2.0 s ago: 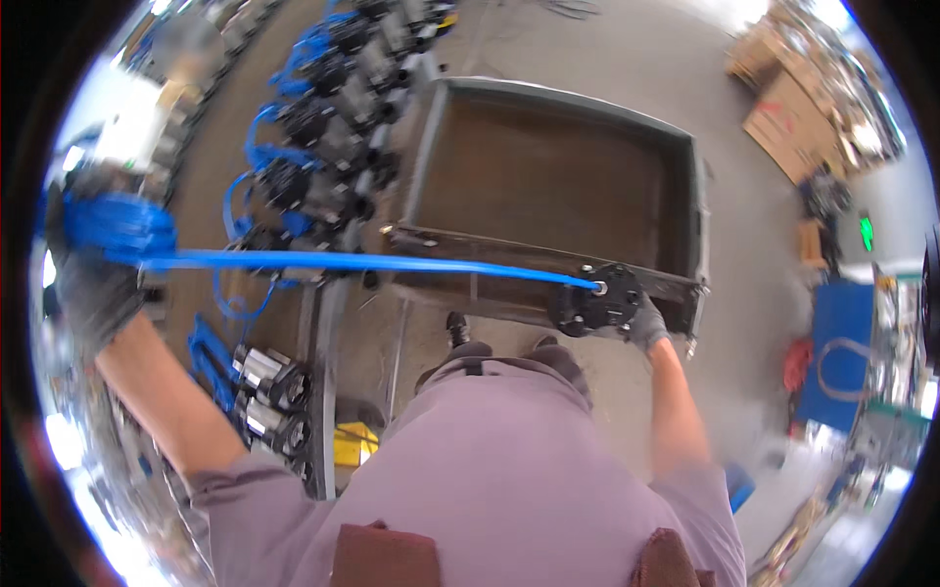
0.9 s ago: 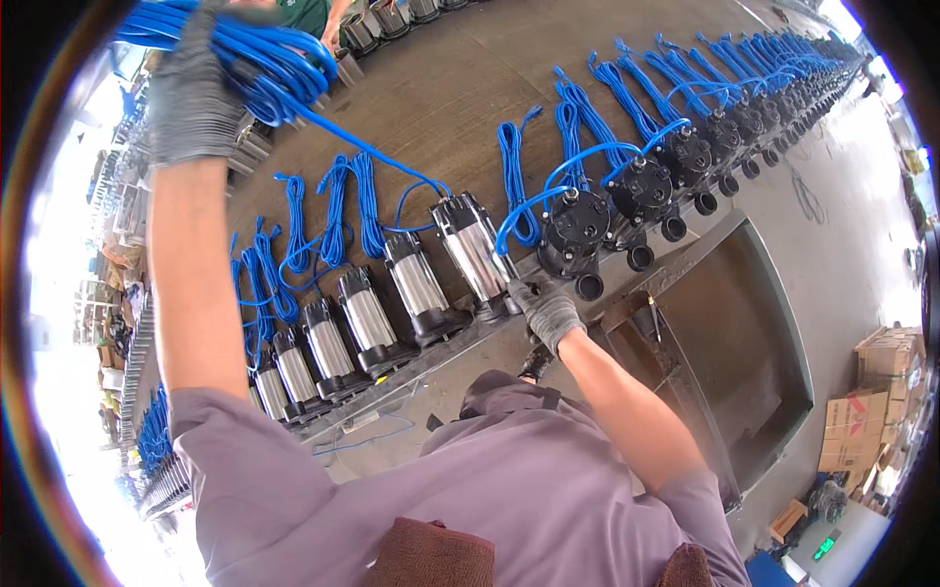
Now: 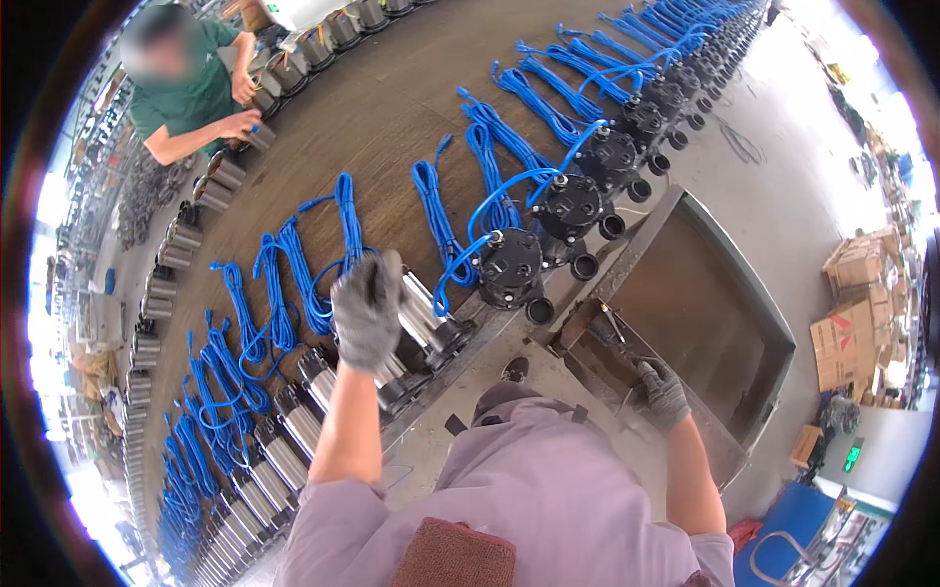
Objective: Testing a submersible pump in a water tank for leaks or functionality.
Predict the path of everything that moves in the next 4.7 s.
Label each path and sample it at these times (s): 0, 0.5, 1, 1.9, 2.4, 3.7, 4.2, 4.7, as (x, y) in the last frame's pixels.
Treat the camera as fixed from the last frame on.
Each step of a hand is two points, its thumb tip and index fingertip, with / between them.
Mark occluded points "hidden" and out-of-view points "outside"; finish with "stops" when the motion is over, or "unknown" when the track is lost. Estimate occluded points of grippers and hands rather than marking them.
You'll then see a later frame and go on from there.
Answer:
steel submersible pump with blue cable: (511, 271) (516, 274) (610, 361) (637, 393) (630, 383) (622, 374) (606, 362) (607, 362)
left hand: (401, 267)/(407, 277) (490, 218)/(515, 240) (641, 330)/(626, 372) (595, 348)/(586, 367) (620, 398)/(614, 364) (616, 393)/(612, 362) (595, 355)/(591, 343) (593, 360)/(595, 341)
right hand: (640, 367)/(633, 365) (637, 391)/(631, 387) (640, 387)/(644, 366) (691, 423)/(696, 416) (703, 490)/(706, 497) (695, 446)/(695, 439) (687, 444)/(691, 436) (691, 440)/(681, 444)

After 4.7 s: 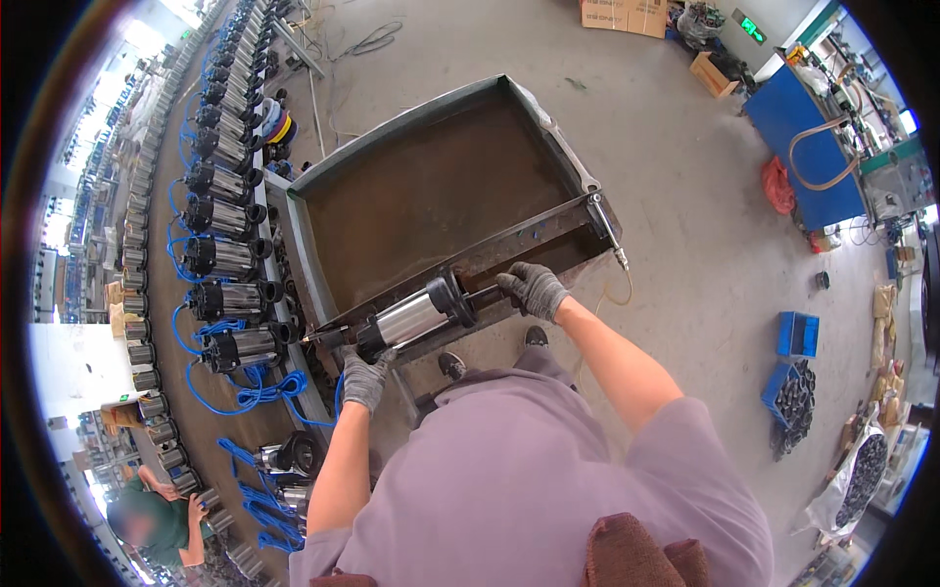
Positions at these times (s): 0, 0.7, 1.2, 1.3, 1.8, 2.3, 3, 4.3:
left hand: (376, 346)/(364, 336) (384, 352)/(367, 340) (391, 352)/(368, 337) (390, 352)/(365, 336) (395, 353)/(363, 337) (392, 350)/(365, 333) (392, 352)/(367, 334) (389, 342)/(374, 330)
right hand: (498, 279)/(504, 288) (499, 273)/(504, 296) (502, 263)/(505, 290) (502, 258)/(501, 286) (497, 264)/(490, 259) (497, 266)/(488, 264) (500, 271)/(492, 272) (513, 290)/(494, 281)

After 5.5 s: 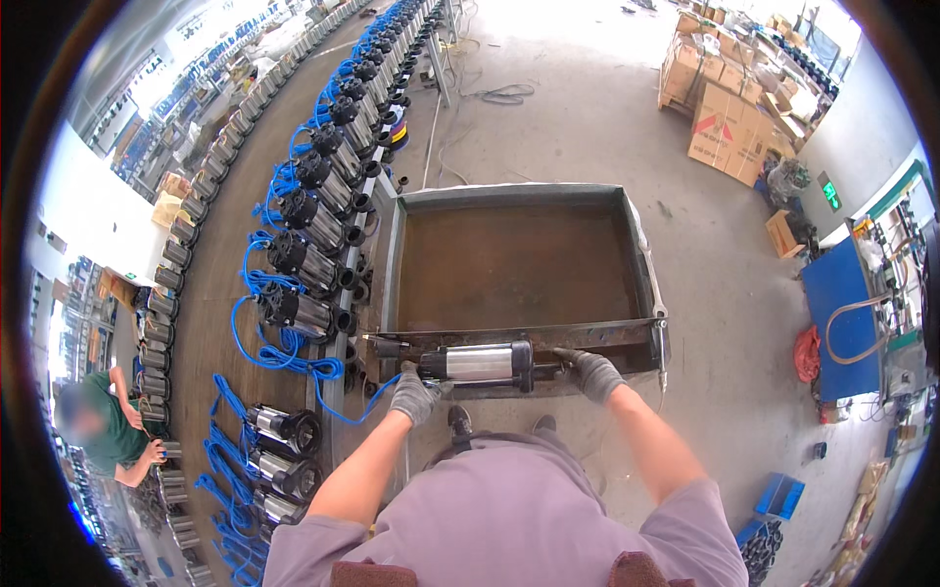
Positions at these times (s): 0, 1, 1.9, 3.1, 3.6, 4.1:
air inflator chuck with thin hose: (661, 357) (661, 357) (591, 378) (582, 390) (660, 333) hidden
left hand: (428, 364)/(435, 364) (444, 384)/(420, 358) (436, 381)/(416, 359) (443, 388)/(420, 364) (448, 385)/(424, 363) (414, 367)/(402, 361)
right hand: (554, 371)/(552, 350) (622, 352)/(634, 341) (588, 357)/(580, 360) (580, 351)/(571, 361) (665, 337)/(664, 339) (605, 316)/(613, 309)

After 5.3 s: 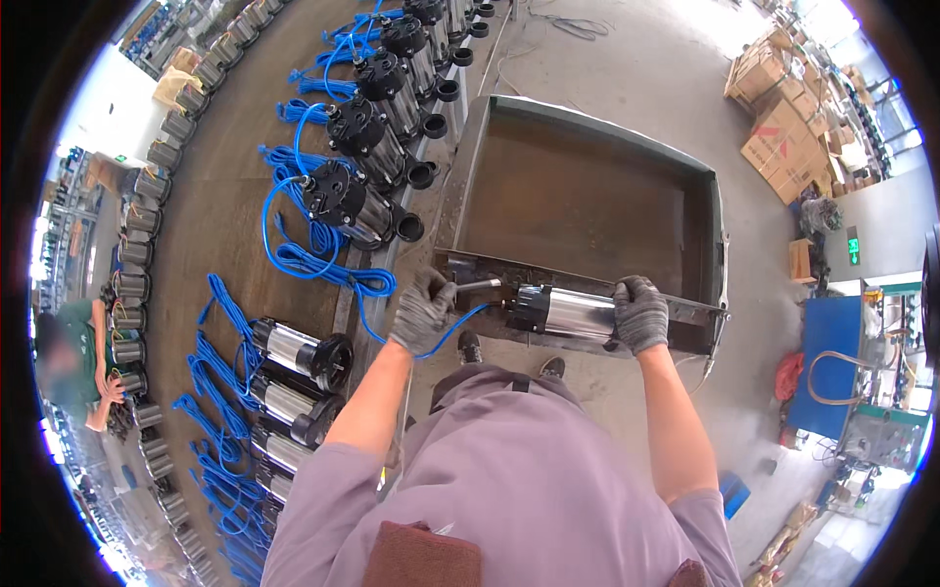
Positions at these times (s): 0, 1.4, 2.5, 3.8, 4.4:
thin metal tube fitting with brass tip: (473, 286) (488, 300) (485, 301) (472, 296) (462, 294)
left hand: (453, 288)/(444, 289) (475, 303)/(473, 283) (480, 312)/(481, 288) (467, 307)/(470, 267) (452, 301)/(455, 272)

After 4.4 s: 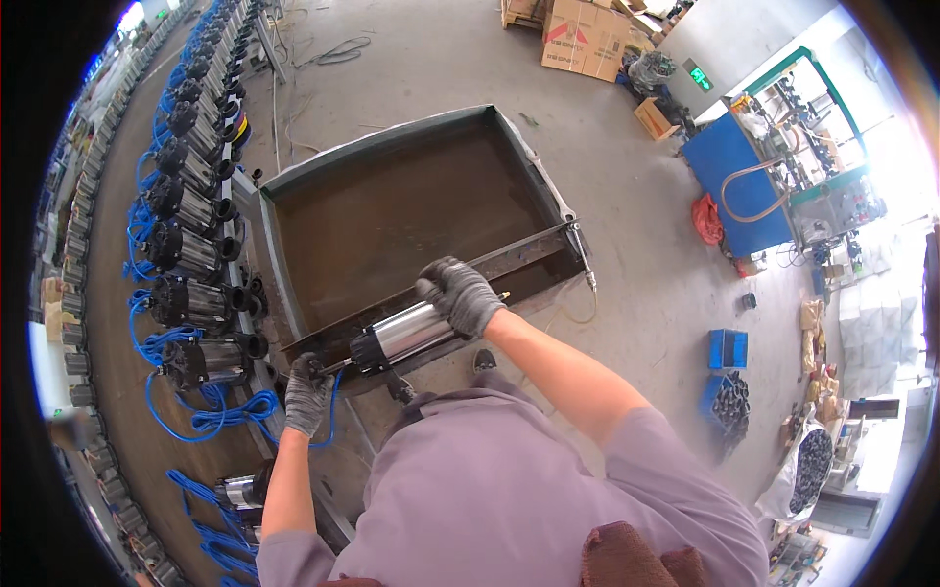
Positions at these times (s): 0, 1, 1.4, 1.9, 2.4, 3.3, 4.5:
air inflator chuck with thin hose: (585, 260) (411, 359) (343, 407) (328, 415) (324, 417) (402, 370) (583, 262)
left hand: (329, 379)/(315, 355) (418, 374)/(390, 345) (292, 385)/(303, 382) (296, 368)/(310, 377) (305, 365)/(315, 377) (337, 317)/(352, 322) (343, 428)/(326, 426)
right hand: (423, 283)/(427, 280) (437, 371)/(425, 373) (424, 351)/(411, 335) (428, 298)/(430, 294) (429, 303)/(430, 291) (433, 371)/(417, 339) (490, 291)/(488, 267)

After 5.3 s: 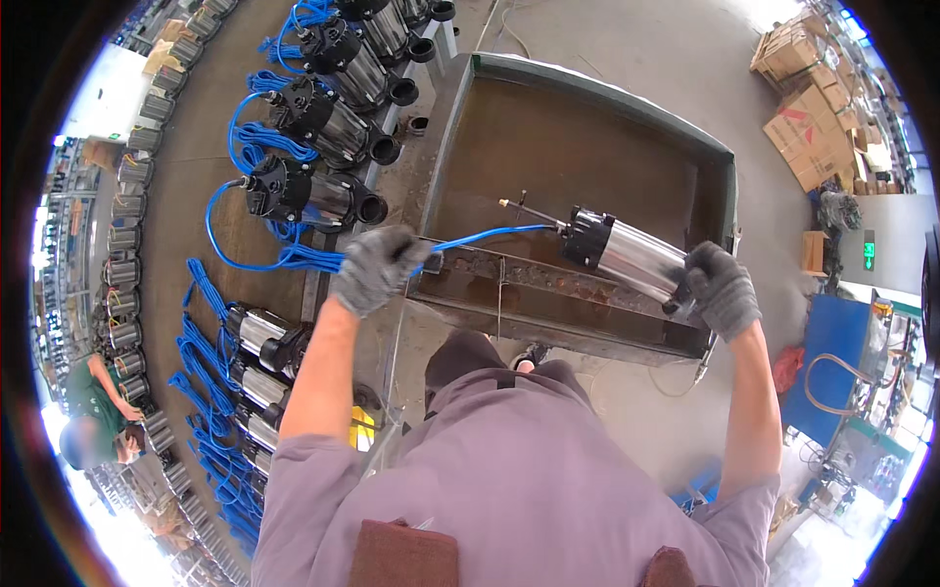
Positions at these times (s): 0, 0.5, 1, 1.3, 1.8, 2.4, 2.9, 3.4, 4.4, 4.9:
steel submersible pump with blue cable: (634, 258) (604, 230) (572, 219) stops
left hand: (425, 251)/(411, 251) (493, 222)/(479, 222) (487, 219)/(473, 221) (485, 219)/(470, 221) (481, 216)/(464, 213) (479, 212)/(462, 209) (478, 211)/(462, 213) (478, 211)/(461, 213) (477, 213)/(459, 211) (488, 210)/(484, 197)
right hand: (700, 273)/(696, 267) (639, 231)/(642, 222) (614, 222)/(613, 205) (648, 239)/(648, 222) (693, 261)/(694, 263) (690, 261)/(690, 267) stops

